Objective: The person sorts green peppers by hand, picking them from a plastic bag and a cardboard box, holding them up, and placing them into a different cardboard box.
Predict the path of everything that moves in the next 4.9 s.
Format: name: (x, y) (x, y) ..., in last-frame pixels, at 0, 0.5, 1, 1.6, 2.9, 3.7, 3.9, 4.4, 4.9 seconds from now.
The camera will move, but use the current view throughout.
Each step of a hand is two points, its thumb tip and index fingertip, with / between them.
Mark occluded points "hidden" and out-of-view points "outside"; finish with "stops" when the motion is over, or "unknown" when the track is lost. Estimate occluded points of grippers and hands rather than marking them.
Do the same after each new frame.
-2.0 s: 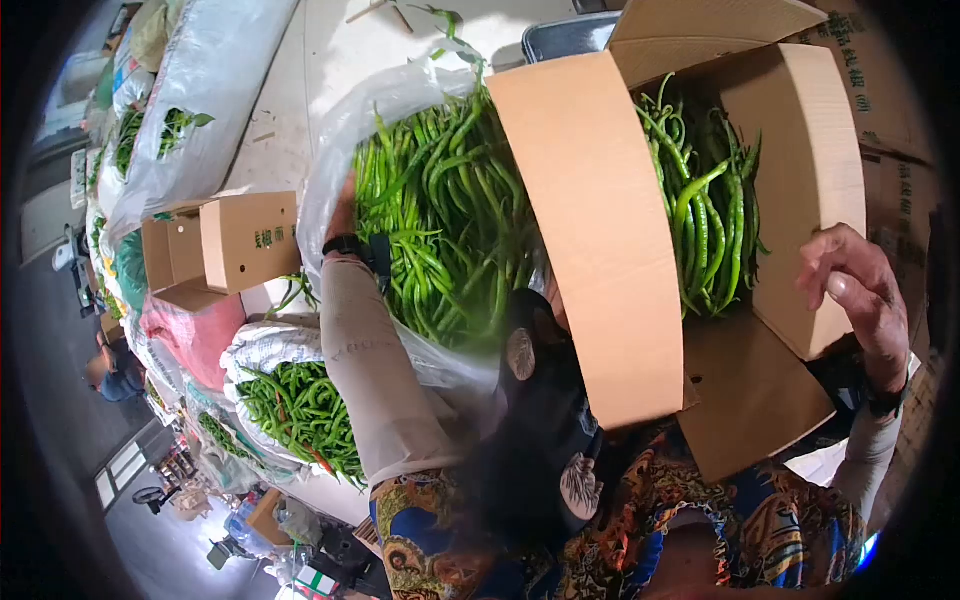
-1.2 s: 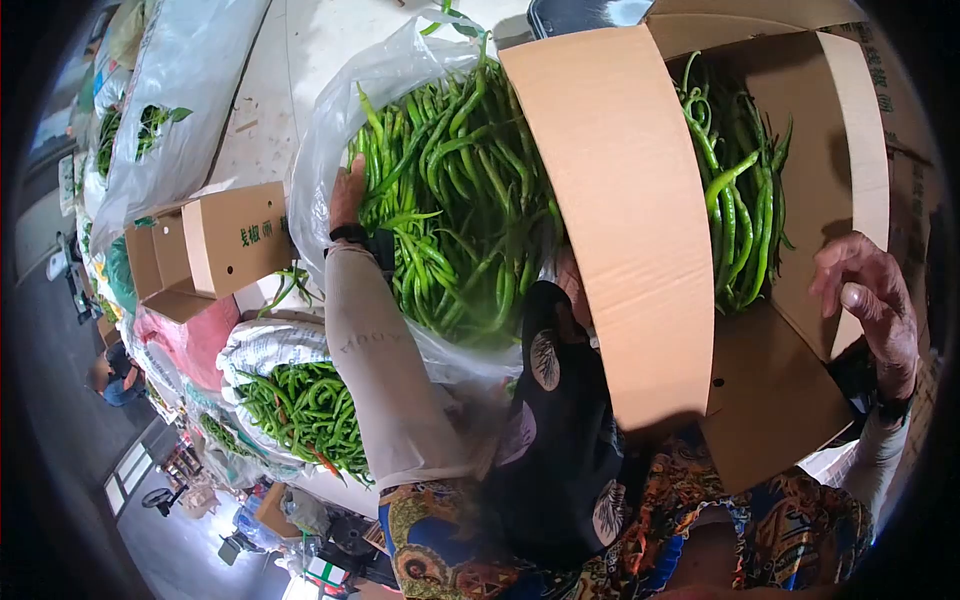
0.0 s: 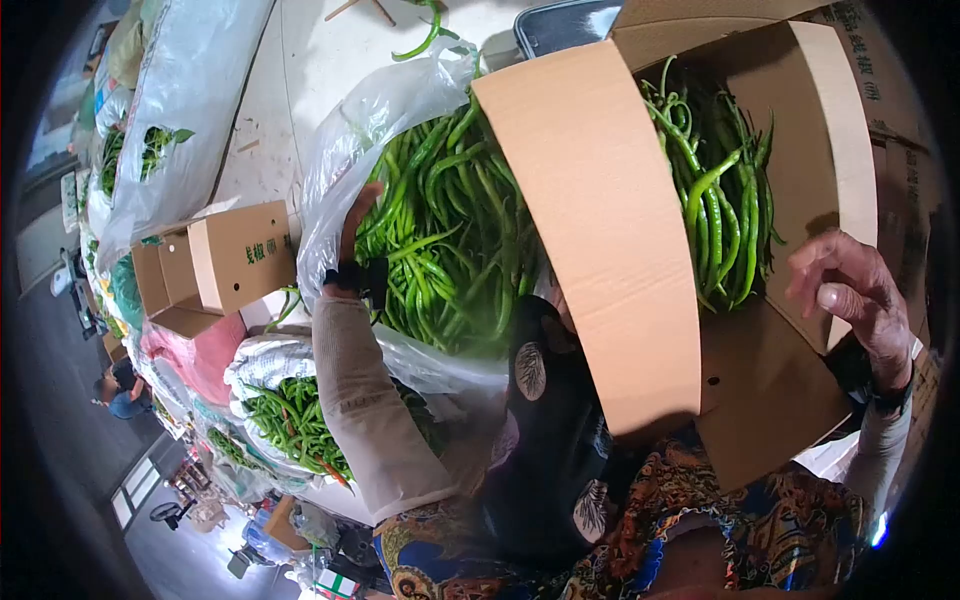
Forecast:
bunch of green peppers: (375, 202) (370, 189) (344, 179) (268, 387) (820, 247) (907, 311) hidden hidden hidden
long straight green pepper: hidden hidden hidden hidden hidden (888, 290) (915, 358) (911, 325) (752, 220)
left hand: (375, 192)/(365, 184) (372, 207)/(355, 186) (368, 219)/(351, 184) (307, 388)/(277, 333) (255, 320)/(273, 296) (653, 493)/(650, 333) unknown
right hand: (826, 297)/(800, 263) (830, 318)/(806, 284) (831, 343)/(810, 310) (824, 379)/(807, 334) (822, 268)/(796, 227) (882, 393)/(863, 308) (910, 408)/(900, 341) unknown

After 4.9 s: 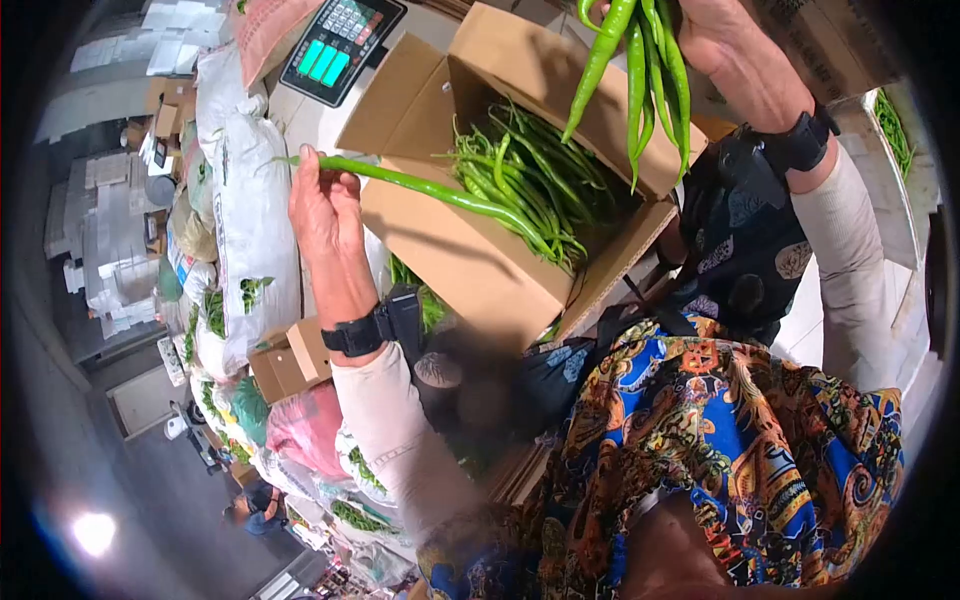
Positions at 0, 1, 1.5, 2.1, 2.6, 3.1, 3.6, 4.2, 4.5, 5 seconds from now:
bunch of green peppers: (642, 45) (630, 89) (620, 36) (561, 79) (555, 89) (550, 97) (556, 104) (564, 94) (603, 70) (673, 215)
long straight green pepper: (427, 187) (451, 199) (408, 163) (288, 136) (308, 118) (306, 125) (326, 130) (327, 121) (580, 15) hidden
curved green pepper: hidden hidden hidden (462, 59) (459, 91) (472, 126) (479, 135) (483, 100) (490, 80) (506, 39)
left hand: (301, 150)/(312, 158) (338, 142)/(345, 156) (162, 85)/(193, 72) unknown
right hand: outside outside (585, 4)/(575, 17) (570, 167)/(523, 126) (561, 173)/(509, 128) (557, 211)/(489, 147) (573, 185)/(508, 153) (565, 153)/(530, 141) (600, 127)/(589, 104) (651, 52)/(590, 42)

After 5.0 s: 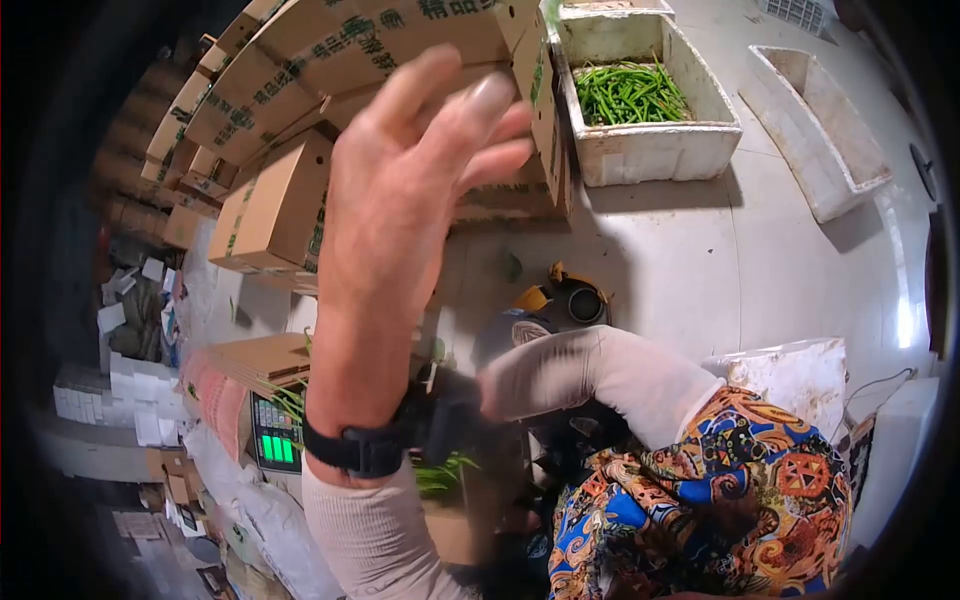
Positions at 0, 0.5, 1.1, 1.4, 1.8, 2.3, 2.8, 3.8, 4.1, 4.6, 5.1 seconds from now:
bunch of green peppers: (435, 472) (328, 439) (356, 442) (364, 443) (352, 455) (371, 474) (384, 477) (356, 467) (371, 441) (378, 420) (384, 432)
curved green pepper: (315, 474) (302, 465) (363, 493) (409, 481) hidden hidden hidden hidden hidden hidden hidden
small bunch of slender green peppers: hidden hidden hidden hidden hidden hidden hidden (352, 476) (363, 484) (385, 496) (384, 500)
left hand: (453, 94)/(450, 64) (253, 462)/(252, 455) (338, 482)/(339, 474) (373, 490)/(361, 488) (352, 467)/(347, 469) (360, 472)/(356, 466) (368, 481)/(360, 472) (344, 477)/(347, 473) (337, 486)/(338, 480) (340, 499)/(344, 491) (341, 497)/(344, 491)
right hand: (355, 436)/(347, 438) (334, 467)/(321, 456) (346, 458)/(334, 449) (348, 459)/(344, 448) (356, 481)/(350, 462) (367, 499)/(354, 478) (382, 483)/(374, 479) (355, 487)/(343, 481) (355, 459)/(352, 458) (343, 420)/(336, 422) (358, 442)/(355, 441)

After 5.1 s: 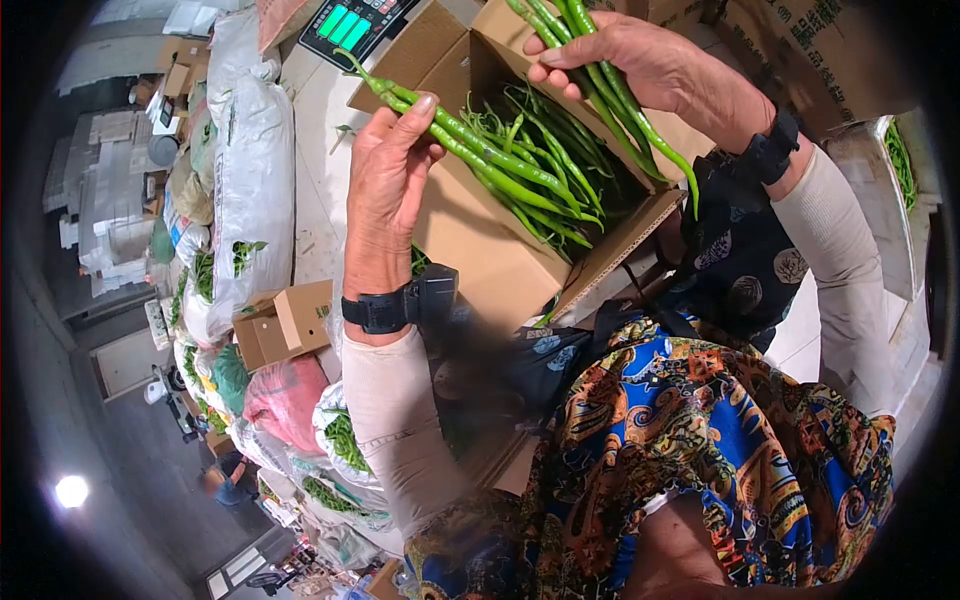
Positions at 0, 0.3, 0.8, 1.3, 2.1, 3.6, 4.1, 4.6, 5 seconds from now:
bunch of green peppers: (600, 75) (590, 73) (587, 66) (563, 67) (443, 113) (484, 74) (538, 111) (554, 128) (565, 137)
small bunch of slender green peppers: (480, 154) (487, 147) (520, 170) hidden hidden hidden hidden hidden hidden
left hand: (423, 104)/(431, 100) (437, 97)/(440, 100) (476, 60)/(473, 60) (469, 62)/(468, 52) (365, 85)/(383, 61) (483, 65)/(490, 66) (513, 113)/(511, 120) (525, 135)/(524, 134) (525, 115)/(509, 124)
right hand: (549, 52)/(535, 49) (536, 75)/(520, 72) (534, 94)/(514, 94) (510, 112)/(499, 104) (524, 114)/(517, 156) (519, 124)/(512, 131) (547, 61)/(545, 79) (563, 76)/(556, 85) (561, 92)/(561, 101)

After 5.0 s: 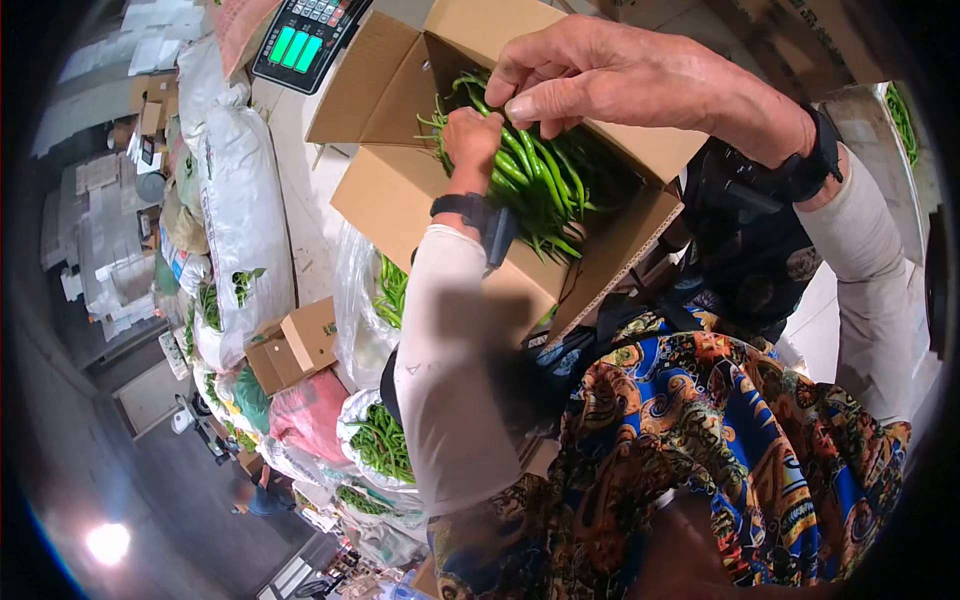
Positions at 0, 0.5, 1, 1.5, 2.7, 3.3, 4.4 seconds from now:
tapered light green pepper: hidden (474, 194) (469, 200) (500, 145) hidden hidden hidden
left hand: (500, 111)/(485, 122) (448, 142)/(471, 136) (439, 148)/(453, 129) (518, 187)/(506, 167) (468, 130)/(448, 119) (523, 155)/(515, 146) outside
right hand: (524, 111)/(528, 115) (527, 102)/(531, 112) (540, 117)/(543, 108) (548, 84)/(560, 74) (559, 134)/(559, 107) (561, 135)/(558, 111) (664, 298)/(637, 276)

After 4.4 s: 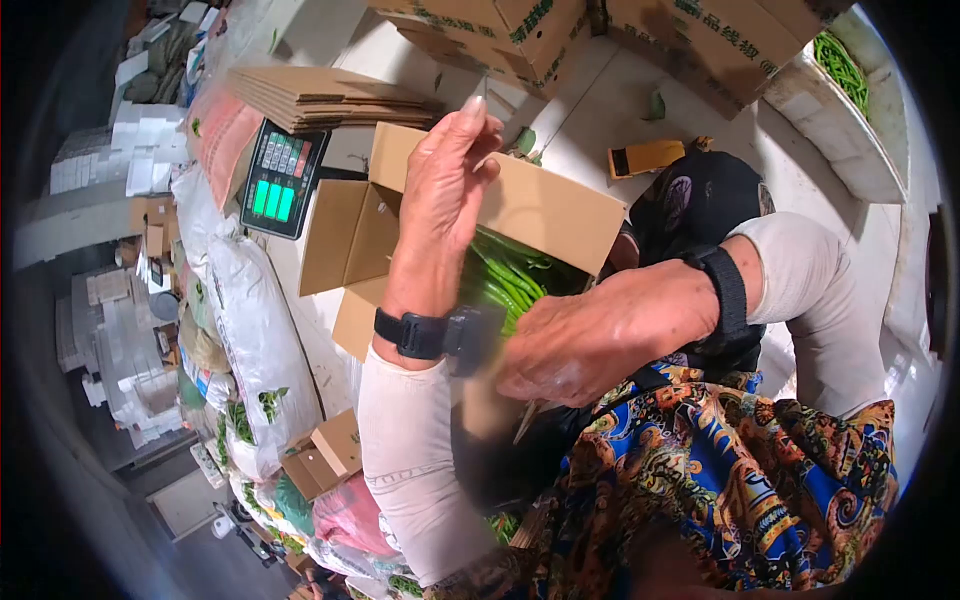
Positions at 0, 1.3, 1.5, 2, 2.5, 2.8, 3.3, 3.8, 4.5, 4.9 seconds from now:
bunch of green peppers: hidden hidden hidden hidden (414, 331) (411, 327) (407, 336) (367, 409) (284, 437) (346, 321)
left hand: (474, 105)/(488, 119) (267, 388)/(263, 366) (301, 405)/(292, 396) (395, 365)/(389, 362) (424, 326)/(393, 323) (424, 318)/(405, 324) (415, 334)/(394, 334) (368, 404)/(353, 398) (269, 435)/(257, 407) (360, 301)/(347, 263)
right hand: (571, 393)/(549, 379) (545, 443)/(503, 414) (553, 413)/(516, 415) (542, 407)/(510, 409) (532, 410)/(504, 410) (534, 413)/(505, 409) (545, 412)/(508, 406) (552, 414)/(506, 407) (394, 406)/(386, 348) (361, 413)/(336, 350)

